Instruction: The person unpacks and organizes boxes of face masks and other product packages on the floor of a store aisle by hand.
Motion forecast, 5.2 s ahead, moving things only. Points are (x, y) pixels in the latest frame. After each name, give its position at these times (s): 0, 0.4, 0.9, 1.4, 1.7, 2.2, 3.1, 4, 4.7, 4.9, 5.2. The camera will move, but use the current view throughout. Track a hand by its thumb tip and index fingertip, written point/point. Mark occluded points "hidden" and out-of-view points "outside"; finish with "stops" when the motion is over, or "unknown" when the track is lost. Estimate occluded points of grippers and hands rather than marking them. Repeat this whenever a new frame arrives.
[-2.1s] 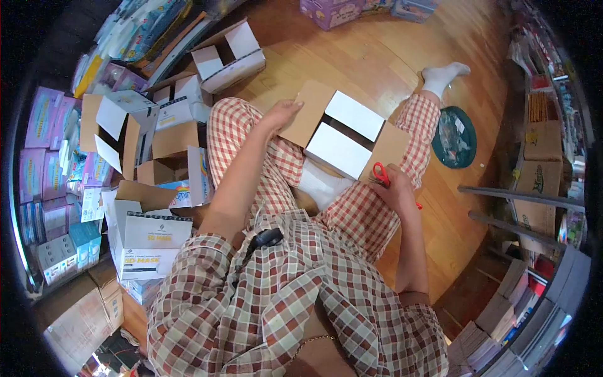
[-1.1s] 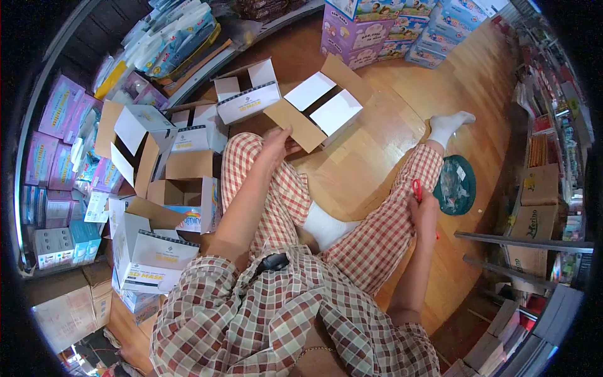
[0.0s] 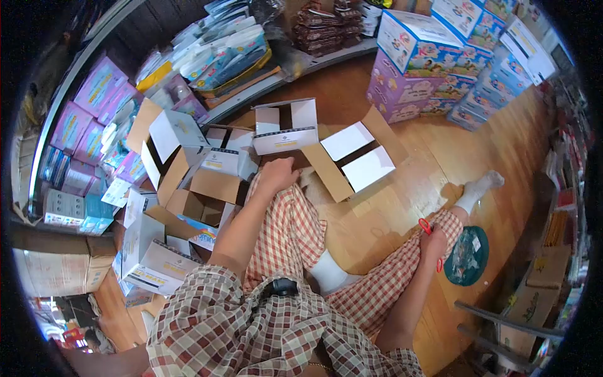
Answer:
open white 5D mask box: (356, 156) (356, 156) (362, 151) (288, 70) (211, 115) (227, 110) stops
red-handled scissors: (428, 230) (426, 225) (426, 229) (426, 230) (427, 231) (429, 237) (433, 232) (433, 246) (440, 257) (452, 262) (431, 242)
blue and white kids' mask box: (417, 44) (417, 44) (417, 44) (417, 44) (417, 44) (417, 44) (425, 43) (359, 249) (384, 224) (375, 233) (370, 238)
left hand: (298, 171)/(289, 164) (303, 163)/(296, 164) (343, 169)/(351, 172) (279, 136)/(294, 127) (255, 143)/(270, 129) (415, 100)/(396, 67) (420, 54)/(410, 32) (333, 203)/(340, 201) (359, 217)/(359, 197) (354, 214)/(361, 201) (351, 212)/(358, 204)
right hand: (429, 230)/(433, 229) (426, 226)/(431, 226) (426, 229)/(432, 229) (426, 232)/(433, 231) (427, 234)/(434, 231) (429, 236)/(435, 238) (435, 232)/(437, 236) (432, 248)/(437, 248) (437, 261)/(443, 255) (444, 265)/(444, 263) (424, 250)/(426, 248)

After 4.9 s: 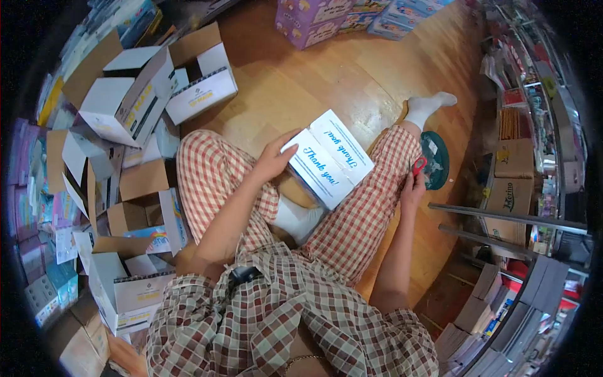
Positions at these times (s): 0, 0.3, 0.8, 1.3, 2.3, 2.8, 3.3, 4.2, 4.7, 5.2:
red-handled scissors: (417, 169) (391, 153) (422, 180) (404, 170) (369, 151) (362, 158) (364, 166) (385, 168) (370, 181) (335, 164)
blue and white kids' mask box: (327, 160) (324, 167) (353, 181) (359, 199) (324, 160) (319, 140) (319, 141) (324, 147) (333, 147) (336, 150)
left hand: (298, 148)/(301, 132) (294, 146)/(299, 136) (348, 251)/(355, 251) (367, 274)/(376, 269) (305, 136)/(289, 116) (274, 142)/(272, 118) (281, 154)/(280, 136) (296, 130)/(277, 115) (303, 136)/(306, 128) (307, 141)/(314, 131)
right hand: (410, 173)/(409, 171) (386, 163)/(387, 160) (423, 185)/(409, 186) (382, 260)/(388, 270) (367, 151)/(362, 159) (365, 159)/(358, 164) (365, 161)/(356, 166) (381, 166)/(376, 168) (368, 186)/(363, 188) (340, 174)/(348, 171)

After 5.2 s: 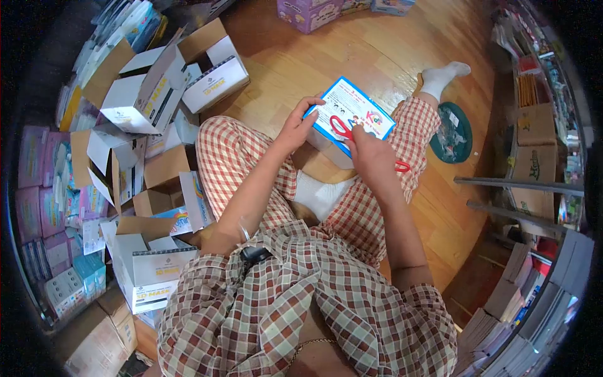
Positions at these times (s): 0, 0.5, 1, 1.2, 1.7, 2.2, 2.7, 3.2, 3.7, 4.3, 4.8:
red-handled scissors: (346, 132) (330, 130) (372, 156) (402, 162) (413, 163) (344, 100) (340, 95) (359, 155) (395, 145) (373, 79) (357, 64)
blue and white kids' mask box: (349, 121) (345, 118) (353, 123) (358, 127) (357, 117) (333, 139) (334, 141) (343, 138) (318, 93) (328, 91) (318, 91)
left hand: (318, 113)/(323, 103) (317, 111)/(323, 103) (328, 115)/(334, 106) (332, 123)/(337, 107) (338, 104)/(336, 82) (320, 114)/(318, 107) (323, 113)/(320, 106) (321, 111)/(318, 106) (299, 114)/(281, 98) (329, 128)/(332, 90) (313, 131)/(312, 91)
right hand: (351, 141)/(360, 138) (339, 138)/(343, 138) (382, 163)/(383, 162) (396, 170)/(401, 170) (404, 169)/(404, 173) (352, 112)/(356, 110) (348, 106)/(349, 103) (365, 163)/(369, 161) (389, 155)/(396, 154) (371, 88)/(376, 85) (354, 73)/(358, 71)

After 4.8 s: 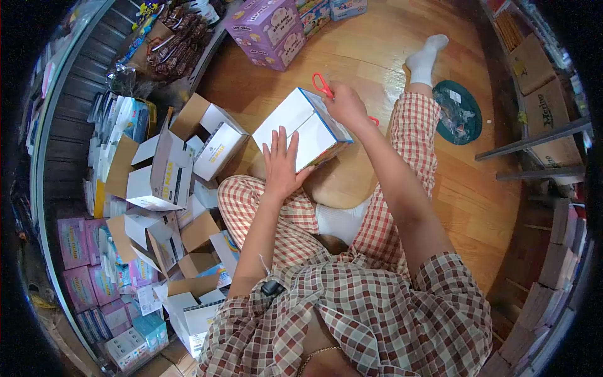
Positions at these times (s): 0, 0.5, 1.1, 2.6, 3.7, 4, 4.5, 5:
red-handled scissors: (326, 90) (317, 88) (335, 90) (363, 99) (363, 104) (365, 109) (365, 105) (369, 114)
blue and white kids' mask box: (301, 130) (304, 131) (306, 131) hidden (320, 127) (320, 127) hidden hidden
right hand: (326, 99)/(330, 95) (319, 98)/(323, 93) (345, 99)/(342, 95) (362, 107)/(364, 104) (363, 111)/(369, 108) (366, 114)/(369, 111) (363, 113)/(370, 109) (367, 121)/(373, 118)

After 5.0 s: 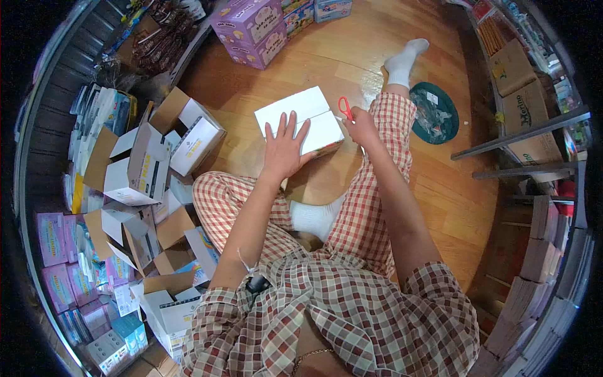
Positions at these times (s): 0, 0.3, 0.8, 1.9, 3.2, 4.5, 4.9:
red-handled scissors: (347, 112) (346, 107) (347, 108) (401, 121) (397, 123) (343, 120) (354, 120)
blue and white kids' mask box: hidden hidden hidden (301, 126) (250, 117) (255, 116) (269, 117)
right hand: (345, 119)/(351, 117) (343, 113)/(349, 117) (343, 115)/(349, 118) (398, 128)/(405, 125) (391, 128)/(399, 126) (341, 126)/(351, 121) (350, 124)/(360, 122)

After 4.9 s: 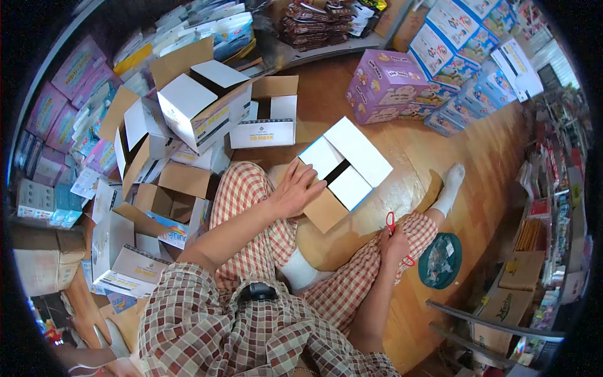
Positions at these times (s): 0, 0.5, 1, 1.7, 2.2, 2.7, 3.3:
red-handled scissors: (392, 227) (396, 231) (409, 207) (403, 85) (459, 182) (396, 255) (385, 251)
blue and white kids' mask box: (340, 171) (331, 116) (329, 111) stops
purple mask box: (390, 78) (390, 78) (390, 78) (387, 78) (424, 145) (334, 236) (331, 204)
left hand: (306, 200)/(324, 184) (315, 178)/(330, 148) (319, 212)/(330, 192) (324, 206)/(329, 191) (325, 204)/(330, 190) (329, 196)/(325, 188) (320, 217)/(306, 195)
right hand: (387, 228)/(394, 231) (392, 231)/(399, 233) (398, 209)/(412, 205) (384, 89)/(404, 78) (439, 176)/(456, 168) (379, 263)/(393, 253) (382, 252)/(383, 254)

